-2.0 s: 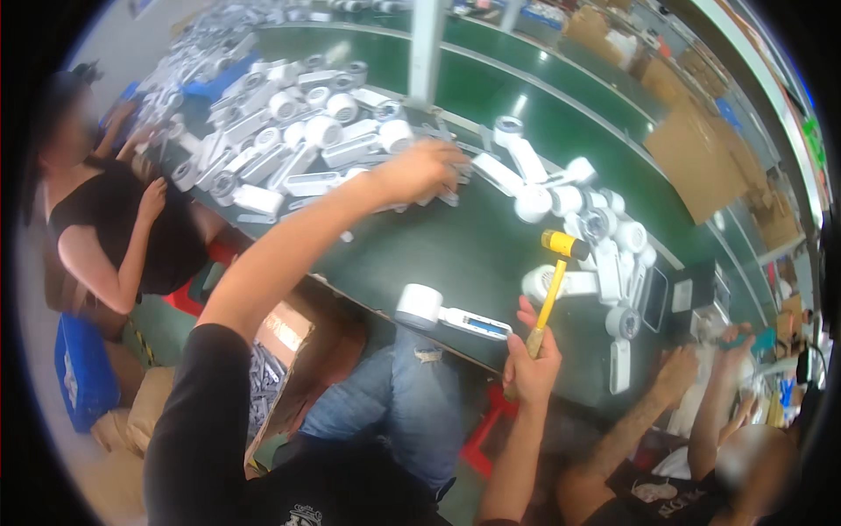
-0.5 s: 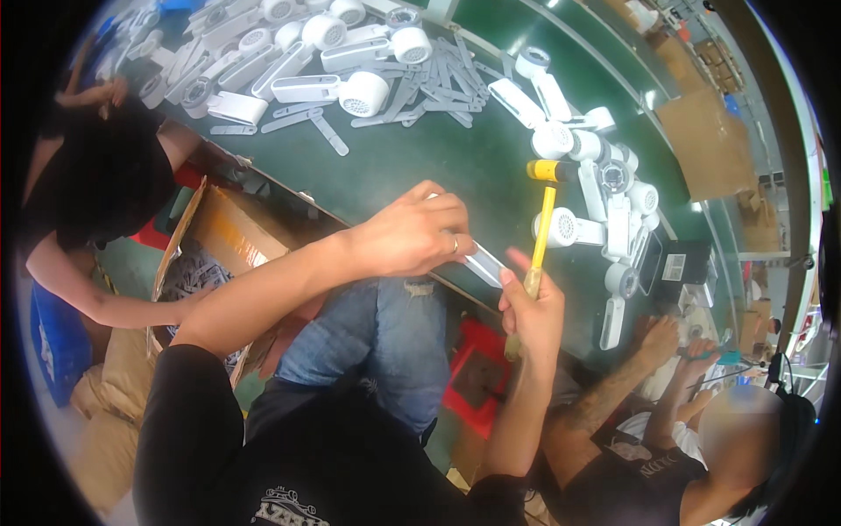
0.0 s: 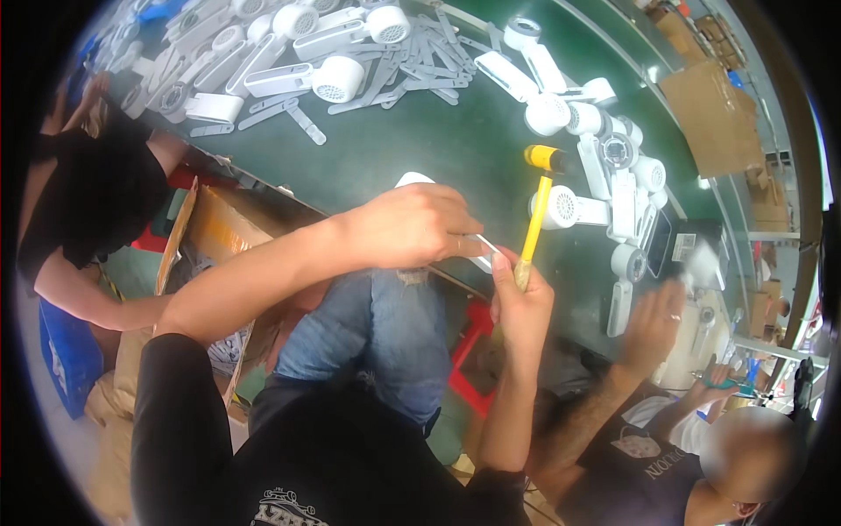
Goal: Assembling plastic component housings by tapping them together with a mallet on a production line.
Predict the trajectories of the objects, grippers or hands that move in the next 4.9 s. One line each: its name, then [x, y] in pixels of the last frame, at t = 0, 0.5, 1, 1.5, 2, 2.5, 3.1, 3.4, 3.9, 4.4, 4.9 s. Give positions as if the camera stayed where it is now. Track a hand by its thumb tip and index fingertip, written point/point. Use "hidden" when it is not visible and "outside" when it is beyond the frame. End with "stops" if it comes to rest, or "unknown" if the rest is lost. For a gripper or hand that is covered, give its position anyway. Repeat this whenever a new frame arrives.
yellow mallet: [536, 218] [533, 220] [544, 232] [559, 221] [544, 280] [522, 304] [570, 305] [521, 265] [513, 239] [460, 234] [546, 211]
white handheld fan housing: [451, 227] [450, 222] [451, 220] [461, 224] [442, 210] [446, 212] [468, 205] [467, 189] [469, 188] [465, 186] [225, 60]
gray plastic cover strip: [478, 246] [483, 247] [487, 246] [492, 234] [475, 234] [475, 238] [452, 244] [441, 193] [442, 191] [424, 188] [194, 92]
left hand: [452, 252]/[481, 247] [446, 244]/[478, 239] [457, 243]/[481, 238] [456, 234]/[478, 228] [440, 234]/[469, 225] [440, 234]/[470, 231] [460, 232]/[471, 237] [414, 225]/[430, 198] [413, 211]/[429, 193] [410, 204]/[405, 148] [187, 120]/[178, 101]
right hand: [492, 258]/[490, 253] [486, 272]/[499, 255] [488, 278]/[519, 252] [495, 243]/[510, 232] [525, 337]/[536, 305] [504, 357]/[514, 322] [539, 354]/[551, 320] [507, 328]/[522, 289] [488, 299]/[509, 264] [453, 295]/[469, 255] [533, 252]/[539, 224]

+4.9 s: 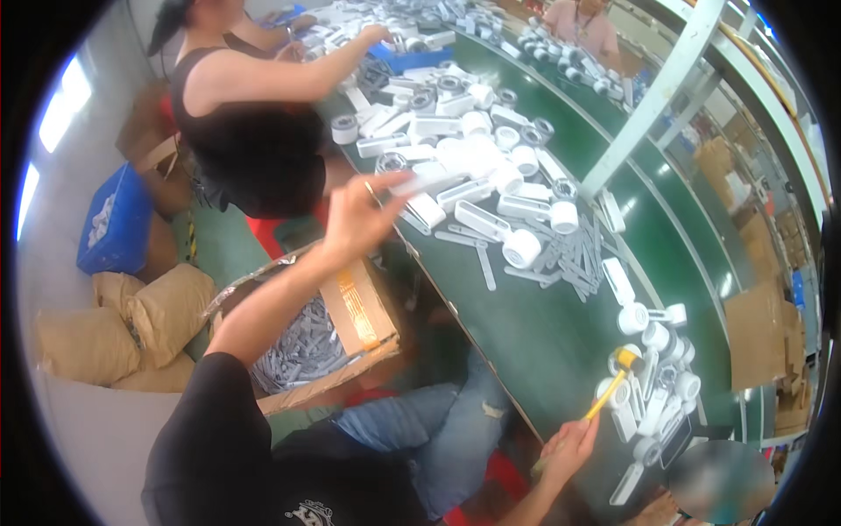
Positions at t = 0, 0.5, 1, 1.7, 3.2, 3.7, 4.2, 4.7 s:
yellow mallet: [606, 394] [603, 396] [585, 413] [608, 395] [594, 418] [601, 373] [597, 366] [599, 379]
white handheld fan housing: [610, 208] [610, 208] [604, 201] [576, 352] [547, 358] stops
gray plastic cover strip: hidden hidden hidden hidden [521, 416] [551, 375] stops
left hand: [406, 198]/[407, 177] [412, 105]/[413, 91] [591, 199]/[602, 203] [562, 381]/[597, 367] [523, 439]/[534, 437] [535, 370]/[563, 348] [532, 370]/[544, 364] [538, 373]/[556, 369]
right hand: [586, 421]/[597, 402] [579, 421]/[589, 401] [563, 429]/[568, 413] [580, 419]/[589, 400] [540, 441]/[530, 432] [564, 393]/[566, 385] [564, 393]/[566, 384] [564, 389]/[555, 386]

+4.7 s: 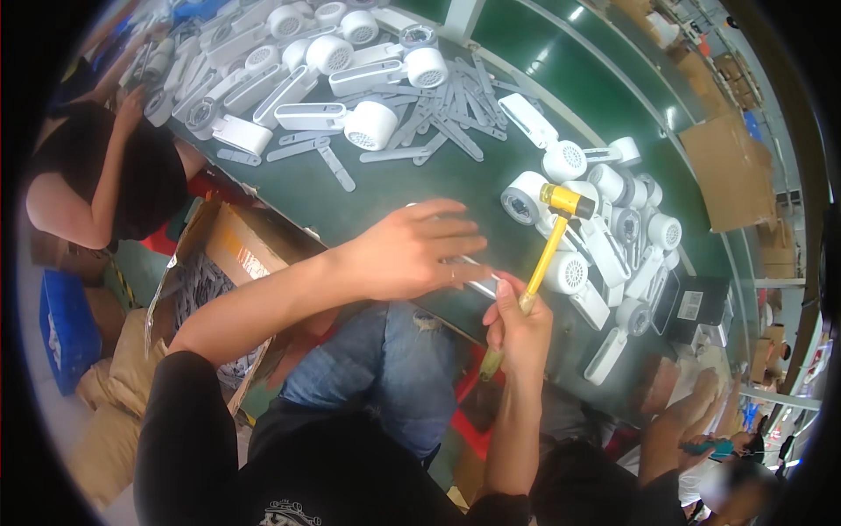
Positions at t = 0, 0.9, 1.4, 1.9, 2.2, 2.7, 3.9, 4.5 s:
yellow mallet: [547, 255] [543, 324] [511, 340] [541, 345] [547, 340] [520, 297] [559, 266] [585, 317]
white handheld fan housing: [457, 256] [453, 262] [455, 263] [464, 266] [470, 246] [471, 243] [183, 106] hidden
gray plastic cover strip: [480, 272] [483, 285] [481, 282] [481, 297] [454, 246] [454, 243] [167, 135] hidden
left hand: [455, 274]/[476, 263] [443, 278]/[477, 276] [450, 278]/[478, 275] [472, 278]/[486, 284] [428, 279]/[453, 249] [427, 264]/[445, 246] [164, 153]/[154, 134] [371, 111]/[389, 77]
right hand: [503, 279]/[492, 276] [526, 370]/[530, 340] [511, 393]/[524, 363] [521, 391]/[527, 362] [512, 393]/[535, 354] [491, 363]/[515, 325] [539, 309]/[547, 280] [531, 325]/[556, 300]

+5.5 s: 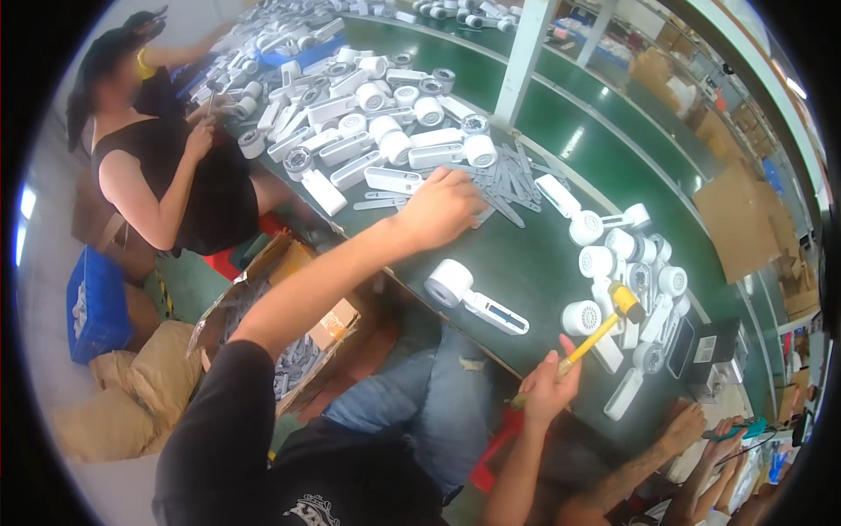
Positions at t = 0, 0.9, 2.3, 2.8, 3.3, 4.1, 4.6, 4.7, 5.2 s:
yellow mallet: [593, 338] [585, 339] [572, 324] [559, 299] [558, 291] [543, 280] [551, 296] [546, 301] [555, 317]
white handheld fan housing: [474, 299] [474, 299] [487, 301] [484, 297] [486, 294] [494, 297] [496, 292] [499, 291] [489, 293]
left hand: [473, 217]/[486, 203] [465, 194]/[472, 189] [500, 319]/[505, 304] [483, 310]/[516, 266] [487, 307]/[508, 272] [488, 312]/[503, 302] [493, 308]/[506, 303] [495, 307]/[511, 303] [485, 310]/[506, 303]
right hand: [552, 353]/[561, 336] [545, 354]/[552, 340] [528, 344]/[529, 338] [524, 325]/[524, 319] [523, 323]/[522, 318] [520, 317]/[518, 311] [519, 324]/[524, 321] [520, 330]/[537, 316] [530, 349]/[552, 331]

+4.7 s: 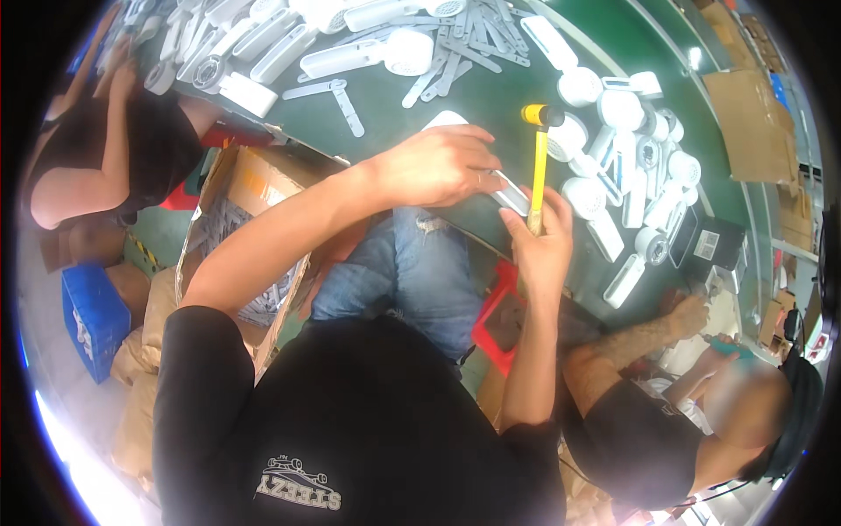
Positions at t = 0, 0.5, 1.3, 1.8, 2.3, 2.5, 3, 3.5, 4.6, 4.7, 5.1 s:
yellow mallet: [539, 174] [550, 195] [530, 253] [565, 253] [536, 203] [547, 193] [519, 192] [489, 184] [591, 255] [597, 271] [612, 301]
white handheld fan housing: [481, 166] [468, 166] [470, 167] [501, 158] [496, 131] [496, 142] [496, 146] [496, 145] hidden hidden hidden
white handheld fan housing: [595, 217] [595, 217] [595, 217] [595, 217] [595, 217] [595, 217] [595, 217] [595, 217] [595, 217] [595, 217] [572, 216]
gray plastic cover strip: [507, 192] [499, 193] [498, 193] [475, 189] [467, 135] [463, 140] [464, 141] [456, 139] hidden hidden hidden
left hand: [478, 187]/[497, 181] [466, 190]/[491, 181] [469, 187]/[492, 179] [477, 183]/[501, 171] [434, 158]/[456, 135] [431, 155]/[452, 137] [438, 155]/[451, 134] [439, 157]/[429, 87] [464, 63]/[476, 29] [547, 133]/[563, 98] [538, 216]/[566, 193]
right hand: [510, 207]/[528, 190] [523, 233]/[547, 210] [519, 297]/[530, 270] [543, 302]/[555, 269] [519, 258]/[533, 225] [525, 254]/[538, 219] [506, 248]/[523, 213] [479, 244]/[495, 204] [553, 247]/[559, 228] [564, 262]/[565, 247] [586, 296]/[592, 282]

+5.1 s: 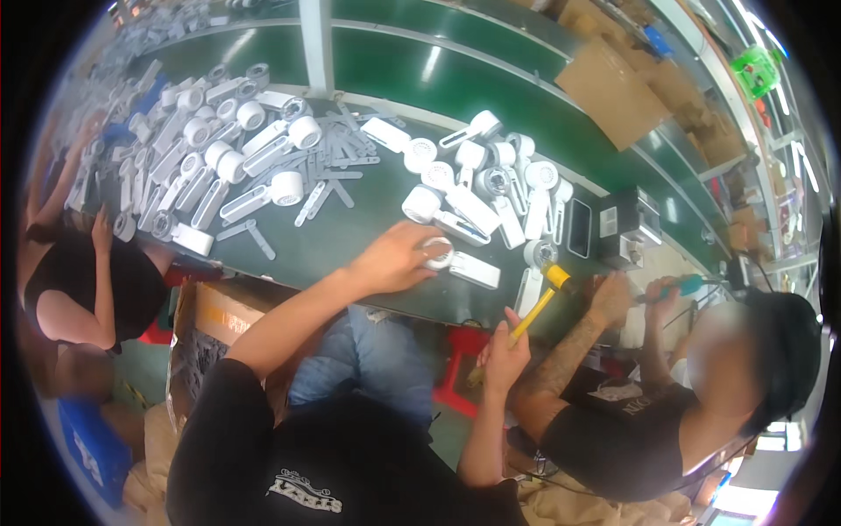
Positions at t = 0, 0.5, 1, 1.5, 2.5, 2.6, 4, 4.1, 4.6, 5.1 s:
yellow mallet: [530, 317] [469, 259] [470, 268] [434, 269] [446, 232] [445, 232] [460, 263] [452, 290] [437, 292] [440, 288]
white handheld fan housing: [456, 263] [366, 253] [366, 253] [366, 253] [365, 248] [366, 249] [368, 252] [371, 252] [372, 251] [371, 244]
gray plastic cover strip: hidden hidden hidden [388, 288] [393, 253] [393, 254] [397, 261] [401, 262] [399, 261] [358, 263]
left hand: [430, 274]/[444, 247] [338, 183]/[337, 167] [369, 160]/[372, 154] [382, 288]/[391, 258] [376, 262]/[373, 225] [375, 261]/[373, 225] [374, 267]/[392, 256] [378, 266]/[395, 256] [380, 269]/[394, 255] [360, 281]/[360, 255]
right hand: [502, 323]/[505, 310] [446, 280]/[444, 267] [446, 283]/[446, 271] [411, 293]/[405, 281] [426, 258]/[425, 253] [425, 258]/[424, 253] [446, 298]/[451, 278] [454, 326]/[455, 303] [440, 324]/[445, 303] [437, 328]/[442, 299]

